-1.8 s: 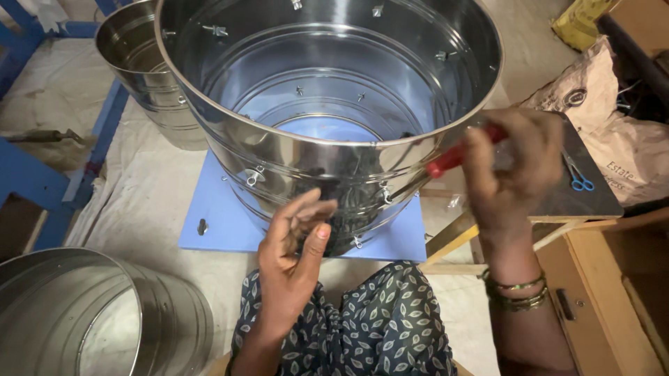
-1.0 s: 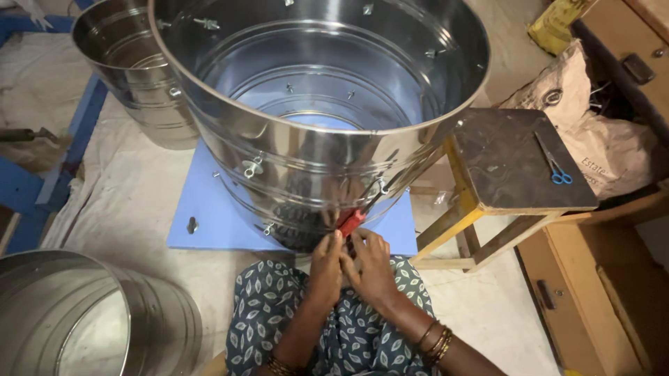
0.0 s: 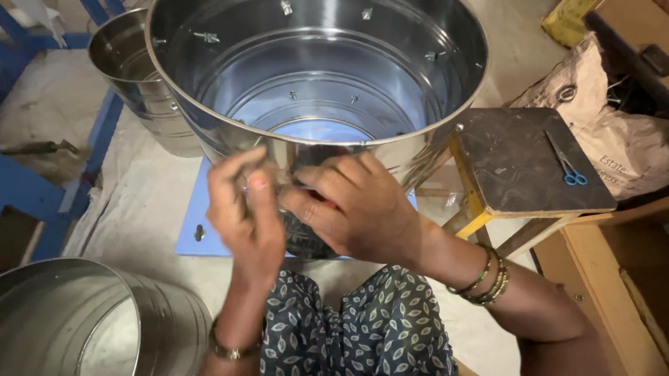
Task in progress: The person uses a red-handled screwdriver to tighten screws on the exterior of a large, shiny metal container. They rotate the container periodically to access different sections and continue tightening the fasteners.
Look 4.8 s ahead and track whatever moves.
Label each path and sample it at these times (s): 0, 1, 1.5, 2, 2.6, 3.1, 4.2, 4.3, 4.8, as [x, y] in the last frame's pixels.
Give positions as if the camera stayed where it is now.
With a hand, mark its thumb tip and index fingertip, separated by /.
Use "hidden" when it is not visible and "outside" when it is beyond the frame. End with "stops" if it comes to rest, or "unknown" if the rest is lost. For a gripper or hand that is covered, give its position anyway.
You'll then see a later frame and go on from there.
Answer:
red-handled screwdriver: [328, 202] [414, 205] [340, 238] [340, 219] [399, 194] [449, 173] [412, 211] [413, 210] [390, 222]
left hand: [266, 174]/[259, 147] [319, 178]/[295, 139] [319, 181]/[300, 139] [349, 221]/[310, 128] [304, 182]/[306, 136] [333, 200]/[301, 141] [319, 180]/[301, 140] stops
right hand: [305, 213]/[282, 193] [428, 211]/[429, 204] [332, 247]/[309, 254] [341, 220]/[288, 244] [303, 231]/[295, 222] [500, 148]/[491, 136] [405, 211]/[412, 206] [411, 214]/[415, 201] [383, 231]/[387, 223]

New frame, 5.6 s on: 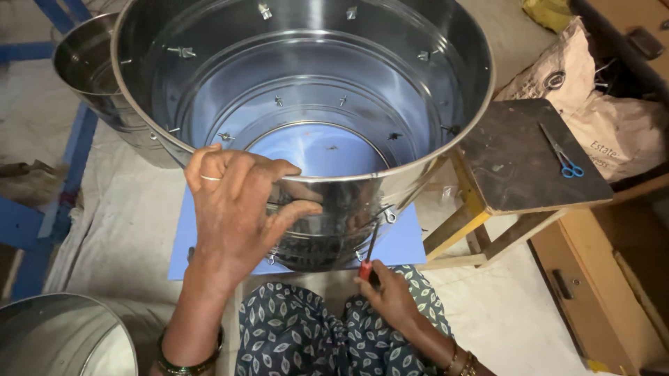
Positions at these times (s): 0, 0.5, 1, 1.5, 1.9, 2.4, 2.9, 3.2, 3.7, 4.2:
red-handled screwdriver: [367, 263] [375, 288] [389, 282] [414, 263] [473, 232] [453, 190] [348, 236] [334, 234] [324, 196] [428, 184]
large shiny steel container: [306, 125] [309, 112] [309, 115] [309, 125] [293, 133] stops
left hand: [319, 208]/[289, 169] [457, 169]/[427, 133] [487, 157]/[438, 161] [354, 158]/[309, 173] [354, 163]/[306, 176] [349, 170]/[309, 172] [318, 264]/[317, 245] [299, 270]/[295, 247] [312, 228]/[271, 177] [345, 269]/[336, 244]
right hand: [358, 279]/[365, 271] [366, 315]/[371, 313] [378, 312]/[374, 310] [423, 284]/[419, 267] [491, 250]/[494, 230] [481, 201]/[479, 179] [336, 261]/[337, 254] [316, 261]/[316, 262] [332, 215]/[289, 201] [463, 172]/[488, 147]

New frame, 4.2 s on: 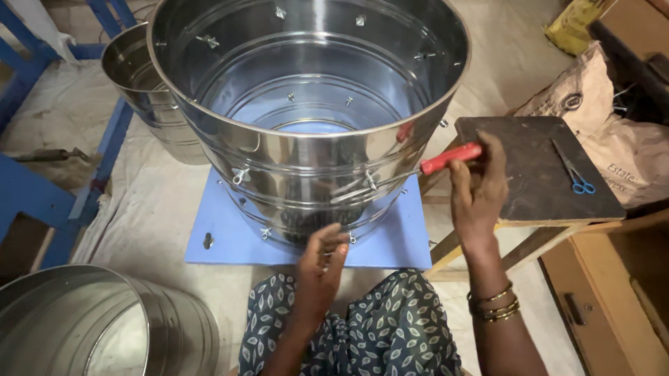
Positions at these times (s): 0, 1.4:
red-handled screwdriver: [423, 168] [333, 212]
left hand: [344, 245]/[338, 223] [314, 240]/[296, 224]
right hand: [455, 157]/[478, 135] [389, 184]/[375, 175]

